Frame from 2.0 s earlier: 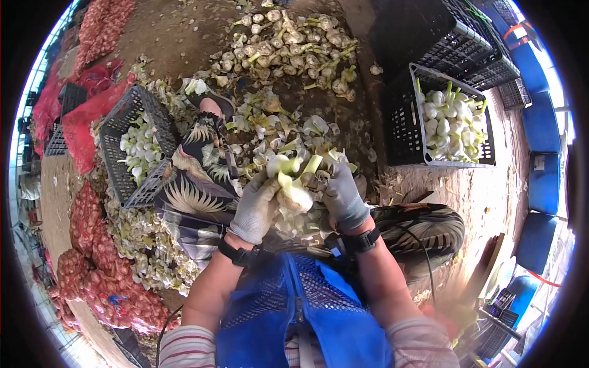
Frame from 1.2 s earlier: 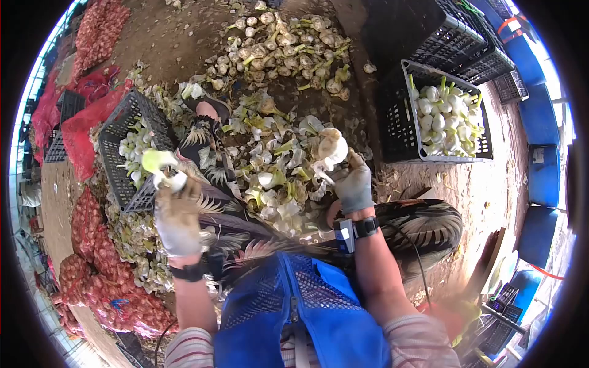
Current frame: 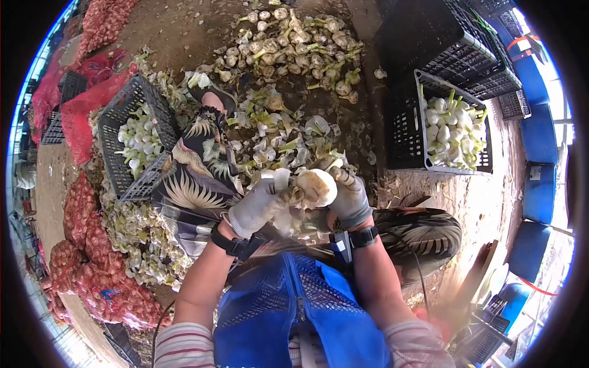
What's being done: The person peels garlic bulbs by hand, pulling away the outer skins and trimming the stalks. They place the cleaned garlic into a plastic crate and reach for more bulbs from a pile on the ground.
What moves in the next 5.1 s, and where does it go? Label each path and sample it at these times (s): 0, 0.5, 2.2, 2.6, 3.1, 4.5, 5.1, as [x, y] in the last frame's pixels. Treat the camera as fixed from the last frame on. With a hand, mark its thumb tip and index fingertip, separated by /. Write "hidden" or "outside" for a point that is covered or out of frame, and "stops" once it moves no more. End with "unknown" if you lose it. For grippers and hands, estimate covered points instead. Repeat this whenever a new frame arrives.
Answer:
large garlic bulb with green stalk: [315, 188] [337, 172] hidden hidden hidden hidden hidden
garlic bulb with green stalk: [272, 100] [272, 100] [272, 100] [272, 100] [262, 151] [276, 201] [300, 178]
left hand: [299, 197]/[305, 196] [311, 209]/[314, 200] [279, 175]/[278, 173] [259, 144]/[263, 145] [255, 148]/[254, 132] [270, 182]/[286, 185] [271, 183]/[277, 179]
right hand: [334, 170]/[321, 164] [349, 149]/[341, 148] [404, 113]/[397, 110] [281, 110]/[287, 102] [273, 145]/[270, 136] [291, 176]/[281, 157] [325, 161]/[323, 156]

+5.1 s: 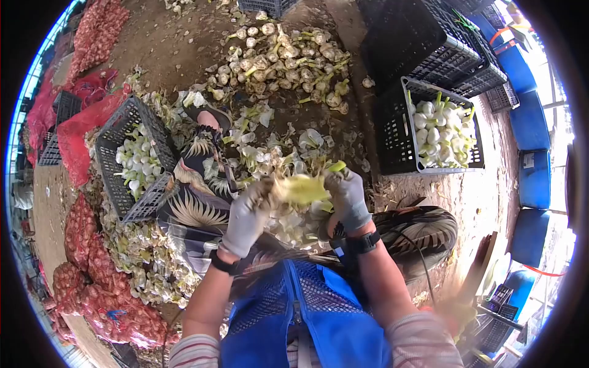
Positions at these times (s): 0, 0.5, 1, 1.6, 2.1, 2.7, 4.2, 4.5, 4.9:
garlic bulb with green stalk: [299, 191] [312, 187] hidden hidden hidden hidden hidden hidden hidden
small garlic bulb with stalk: [368, 82] [368, 82] [368, 82] [368, 82] [299, 129] [179, 169] [272, 137] [261, 150] [255, 171]
left hand: [273, 198]/[278, 194] [272, 206]/[261, 180] [271, 186]/[272, 182] [281, 160]/[285, 156] [275, 157]/[274, 145] [180, 156]/[194, 153] [277, 156]/[267, 133] [267, 166]/[261, 139] [248, 164]/[260, 157]
right hand: [322, 174]/[320, 169] [331, 174]/[317, 171] [436, 132]/[448, 120] [362, 88]/[360, 83] [304, 137]/[299, 132] [304, 175]/[298, 173] [282, 146]/[282, 142] [284, 155]/[279, 144] [274, 171]/[268, 162]

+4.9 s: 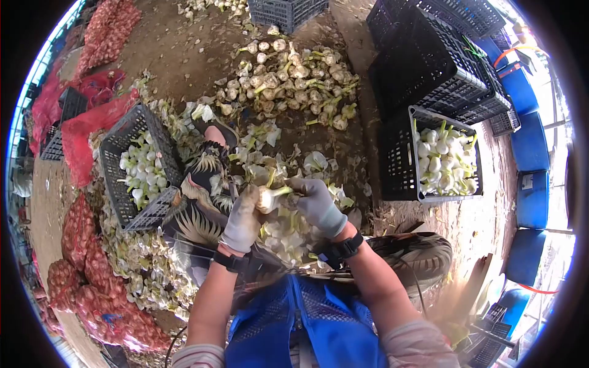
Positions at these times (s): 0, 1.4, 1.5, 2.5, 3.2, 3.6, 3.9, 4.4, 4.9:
small garlic bulb with stalk: [265, 200] [428, 173] hidden hidden hidden hidden hidden hidden hidden
pile of unpeeled garlic bulbs: [290, 81] [290, 81] [290, 81] [290, 81] [290, 81] [290, 81] [283, 83] [284, 92] [283, 93]
left hand: [257, 191]/[269, 183] [266, 223]/[260, 203] [203, 217]/[198, 200] [92, 218]/[95, 188] [158, 135]/[163, 129] [207, 88]/[204, 87] [235, 82]/[226, 80] [235, 79]/[226, 77] [251, 95]/[245, 91]
right hand: [283, 200]/[278, 191] [418, 189]/[405, 177] [437, 199]/[426, 187] [419, 209]/[411, 211] [417, 99]/[409, 104] [316, 64]/[315, 63] [304, 40]/[300, 34] [275, 40]/[278, 36] [266, 68]/[262, 71]

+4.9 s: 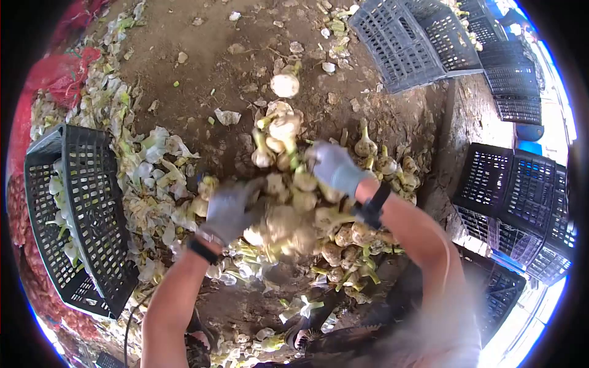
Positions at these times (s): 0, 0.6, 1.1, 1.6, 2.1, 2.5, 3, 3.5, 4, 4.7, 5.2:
pile of unpeeled garlic bulbs: [313, 202] [297, 216] [330, 248] [345, 230] [300, 282] [288, 269] [279, 265] [274, 269] [295, 281] stops
garlic bulb with thick green stalk: hidden [220, 132] [220, 132] [220, 132] [220, 132] [220, 132] [221, 127] [257, 191] [232, 347] outside outside
left hand: [263, 209]/[258, 186] [241, 208]/[219, 186] [277, 214]/[276, 195] [378, 187]/[377, 158] [297, 297]/[294, 284] [301, 154]/[303, 131] [228, 139]/[215, 111] [261, 207]/[261, 186] outside/[218, 347] outside outside
right hand: [319, 161]/[309, 154] [256, 158]/[266, 134] [359, 210]/[352, 200] [393, 176]/[400, 159] [328, 296]/[321, 267] [390, 216]/[396, 200] [358, 261]/[360, 241] [330, 250]/[334, 234] [286, 356]/[312, 337] outside outside

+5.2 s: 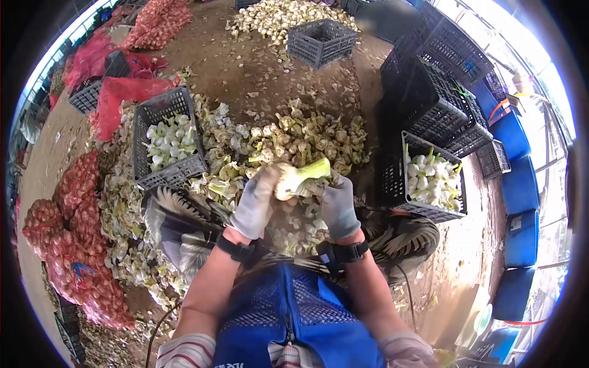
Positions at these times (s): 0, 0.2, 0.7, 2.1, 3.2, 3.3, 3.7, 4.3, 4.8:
garlic bulb with thick green stalk: [287, 181] [284, 198] [305, 179] [388, 162] hidden hidden hidden hidden hidden
garlic bulb with green stalk: hidden hidden hidden hidden [310, 161] [312, 160] [310, 168] [313, 187] [333, 176]
left hand: [274, 168]/[292, 173] [283, 168]/[304, 190] [287, 163]/[289, 160] [291, 201]/[286, 197] [313, 172]/[306, 150] [316, 173]/[309, 151] [307, 170]/[306, 161] [313, 166]/[320, 182] [300, 180]/[299, 183]
right hand: [310, 185]/[306, 172] [313, 181]/[306, 166] [324, 164]/[320, 163] [397, 163]/[386, 157] [333, 166]/[329, 162] [339, 162]/[330, 168] [329, 169]/[325, 170] [319, 183]/[319, 165] [347, 168]/[337, 170]

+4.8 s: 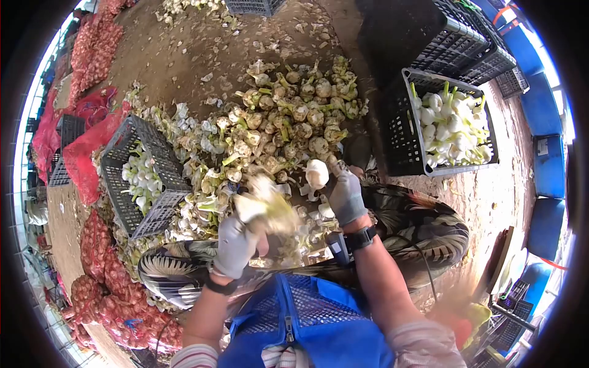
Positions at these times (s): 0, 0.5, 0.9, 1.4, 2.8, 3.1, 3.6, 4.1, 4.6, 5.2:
garlic bulb with green stalk: [317, 174] [314, 179] [306, 187] hidden hidden hidden hidden hidden hidden hidden
garlic bulb with slim green stalk: hidden hidden hidden hidden [273, 202] [276, 192] [297, 176] [281, 187] [290, 196] [305, 181]
left hand: [264, 217]/[267, 214] [295, 224]/[290, 219] [287, 202]/[280, 200] [241, 174]/[226, 172] [258, 186]/[276, 186] [260, 175]/[280, 170] [266, 208]/[266, 193] [268, 191]/[270, 178] [273, 192]/[274, 184] [286, 202]/[280, 203]
right hand: [333, 157]/[320, 162] [324, 163]/[312, 166] [320, 165]/[301, 175] [378, 130]/[360, 123] [297, 197]/[284, 180] [305, 188]/[299, 167] [316, 165]/[310, 162] [294, 187]/[293, 173] [303, 175]/[298, 176] [320, 170]/[310, 172]

